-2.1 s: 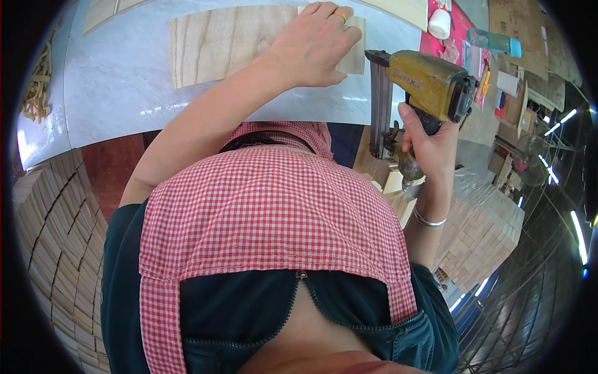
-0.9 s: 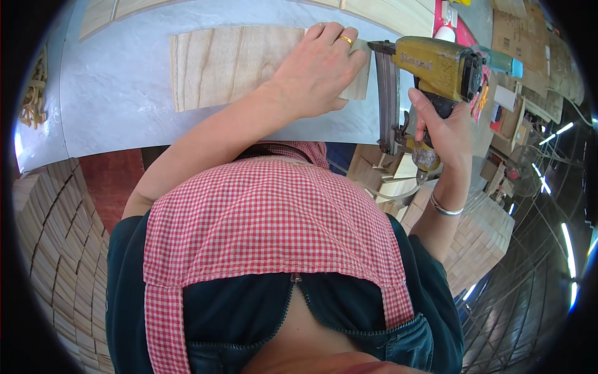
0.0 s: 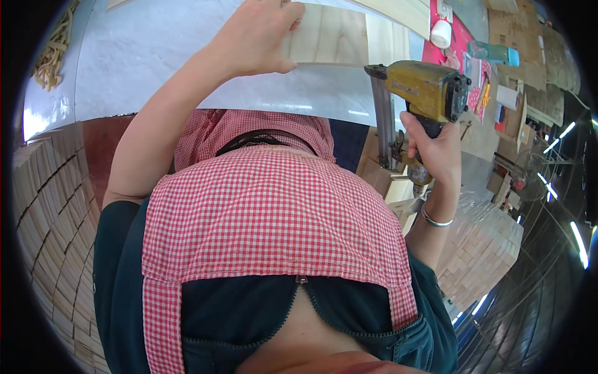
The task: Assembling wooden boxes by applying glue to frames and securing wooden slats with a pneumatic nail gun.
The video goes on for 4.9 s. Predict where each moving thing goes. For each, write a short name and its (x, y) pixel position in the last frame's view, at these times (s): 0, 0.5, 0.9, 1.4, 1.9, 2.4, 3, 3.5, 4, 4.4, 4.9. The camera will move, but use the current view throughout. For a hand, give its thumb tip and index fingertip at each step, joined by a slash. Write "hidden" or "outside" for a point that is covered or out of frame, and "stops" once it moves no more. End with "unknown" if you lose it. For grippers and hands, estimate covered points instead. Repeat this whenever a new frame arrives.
yellow pneumatic nail gun: (419, 101) (413, 97) (408, 93) (337, 87) (334, 70) (320, 42) outside outside (418, 24) (418, 21) (455, 69)
assembled wooden box: (341, 36) (344, 36) (333, 35) (321, 31) (320, 26) (308, 26) (311, 33) (315, 33) (338, 42) (341, 43) (332, 34)
left hand: (293, 56)/(288, 25) (298, 57)/(294, 28) (272, 64)/(272, 29) (279, 63)/(277, 27) (282, 62)/(278, 20) (285, 58)/(277, 13) (287, 55)/(258, 30) (288, 54)/(260, 30) (326, 61)/(336, 33) (323, 62)/(334, 34) (313, 59)/(323, 18)

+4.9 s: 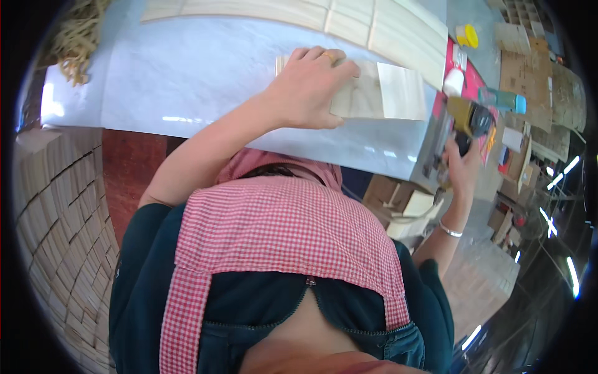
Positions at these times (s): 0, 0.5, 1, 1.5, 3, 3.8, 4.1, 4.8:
yellow pneumatic nail gun: (461, 126) (443, 144) hidden hidden (446, 146) stops
assembled wooden box: (355, 90) (219, 42) (210, 33) hidden hidden hidden hidden hidden
foldable wooden frame strip: hidden (303, 27) (303, 27) (303, 27) (303, 27) (296, 27) (310, 7) (295, 3)
left hand: (336, 112)/(349, 73) (185, 83)/(181, 65) (205, 108)/(207, 89) unknown
right hand: (447, 138)/(454, 136) (437, 154)/(449, 150) (301, 107)/(307, 84) (247, 90)/(240, 71) (400, 72)/(401, 60) (413, 87)/(414, 76) (420, 90)/(423, 79) (381, 74)/(374, 70)

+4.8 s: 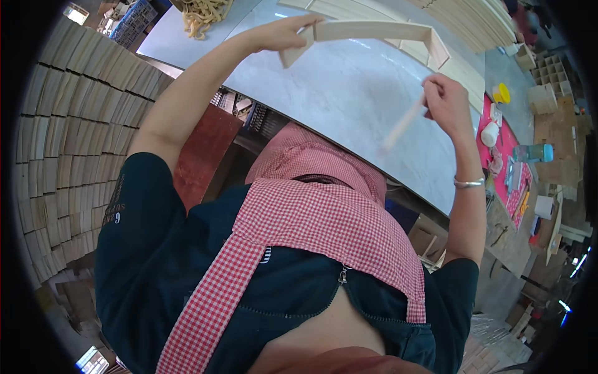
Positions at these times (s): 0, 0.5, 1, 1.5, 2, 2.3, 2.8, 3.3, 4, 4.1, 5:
foldable wooden frame strip: (374, 34) (358, 88) (356, 87) (354, 83) (350, 84) (344, 86) (347, 82) (357, 87) (361, 90) stops
tan rubber band: hidden hidden hidden hidden hidden outside (340, 30) (317, 60) (333, 88) (344, 90) (353, 94)
left hand: (299, 49)/(321, 34) (306, 64)/(318, 49) (299, 93)/(313, 51) (308, 99)/(315, 59) (309, 101)/(319, 59) (309, 102)/(318, 60) (306, 99)/(316, 57) (307, 103)/(311, 53) stops
right hand: (426, 91)/(422, 90) (354, 103)/(366, 101) (352, 104)/(359, 97) (317, 98)/(302, 87) outside outside (346, 7)/(351, 8) (313, 60)/(308, 55) (327, 116)/(327, 113) (366, 127)/(366, 125) (374, 131)/(374, 130)

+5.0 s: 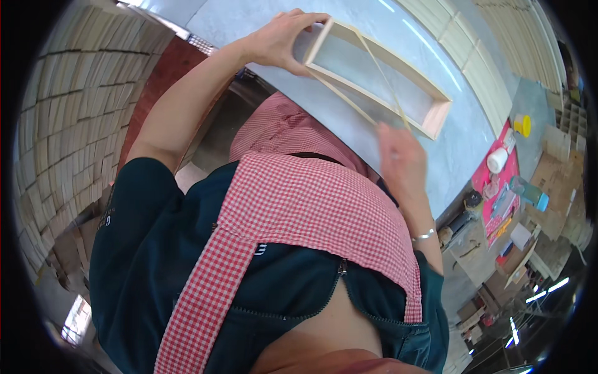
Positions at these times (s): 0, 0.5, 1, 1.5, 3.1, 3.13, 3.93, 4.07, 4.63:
foldable wooden frame strip: (378, 78) (372, 77) (375, 77) (374, 78) (399, 74) (400, 72) (383, 98) stops
white glue bottle with red nozzle: (497, 159) (497, 159) (497, 159) (497, 159) (497, 159) (497, 159) (503, 164) (511, 170) (384, 119)
left hand: (307, 72)/(327, 20) (297, 71)/(321, 19) (299, 60)/(307, 37) (292, 55)/(302, 43) (309, 40)/(324, 22) (309, 41)/(324, 24) (293, 47)/(290, 67) (299, 54)/(292, 69) (325, 84)/(326, 55)
right hand: (381, 135)/(382, 131) (431, 127)/(441, 103) (422, 134)/(433, 115) (423, 135)/(433, 116) (437, 141)/(446, 125) (440, 143)/(450, 127) (501, 156)/(502, 168) (509, 169)/(510, 173) (379, 126)/(411, 108)

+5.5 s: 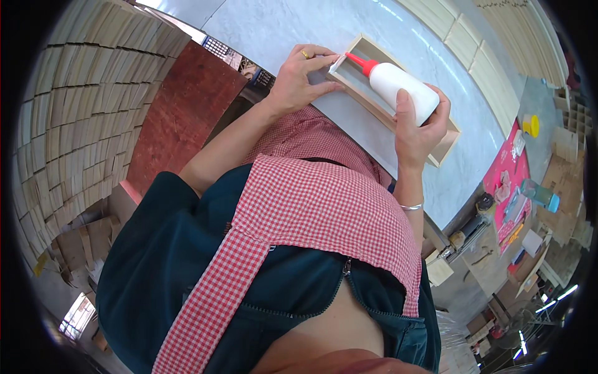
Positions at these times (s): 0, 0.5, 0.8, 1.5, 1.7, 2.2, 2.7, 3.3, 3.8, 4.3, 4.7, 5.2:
white glue bottle with red nozzle: (400, 90) (416, 73) (432, 92) (472, 158) (477, 172) (476, 183) (459, 197) (391, 113) (434, 162) (455, 202) (464, 201) (518, 169)
left hand: (338, 87)/(341, 59) (336, 86)/(340, 59) (334, 86)/(337, 60) (332, 85)/(333, 58) (330, 83)/(331, 56) stops
right hand: (400, 93)/(424, 85) (414, 75)/(438, 74) (430, 92)/(451, 93) (474, 157)/(484, 163) (479, 170)/(487, 177) (479, 184)/(486, 189) (464, 198)/(473, 196) (391, 111)/(417, 103) (439, 163)/(457, 159) (462, 205)/(472, 206) (471, 206)/(479, 208) (515, 166)/(515, 176)

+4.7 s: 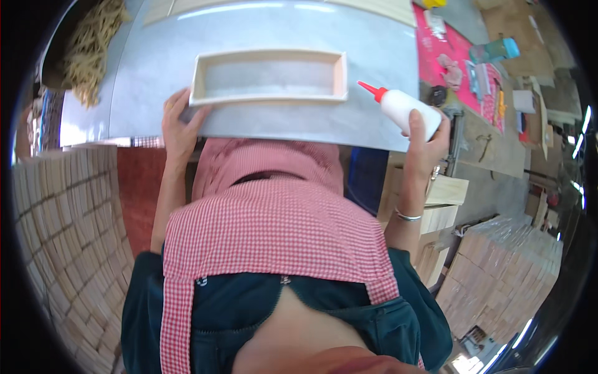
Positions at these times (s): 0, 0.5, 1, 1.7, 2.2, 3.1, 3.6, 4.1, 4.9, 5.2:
white glue bottle with red nozzle: (407, 112) (459, 47) hidden hidden (437, 52) stops
thin rectangular wooden panel: hidden hidden hidden (451, 236) (282, 67) (264, 72) (255, 74) (254, 77) (272, 75) (272, 73)
left hand: (207, 109)/(194, 90) (195, 117)/(185, 97) (187, 106)/(174, 93) (191, 104)/(181, 90) (206, 109)/(195, 94) (207, 108)/(195, 96) (202, 105)/(194, 97) (199, 106)/(192, 98) (190, 106)/(185, 98) (187, 109)/(182, 100)
right hand: (415, 111)/(429, 107) (446, 45)/(454, 53) (455, 144)/(460, 151) (443, 218)/(436, 229) (348, 110)/(344, 54) unknown

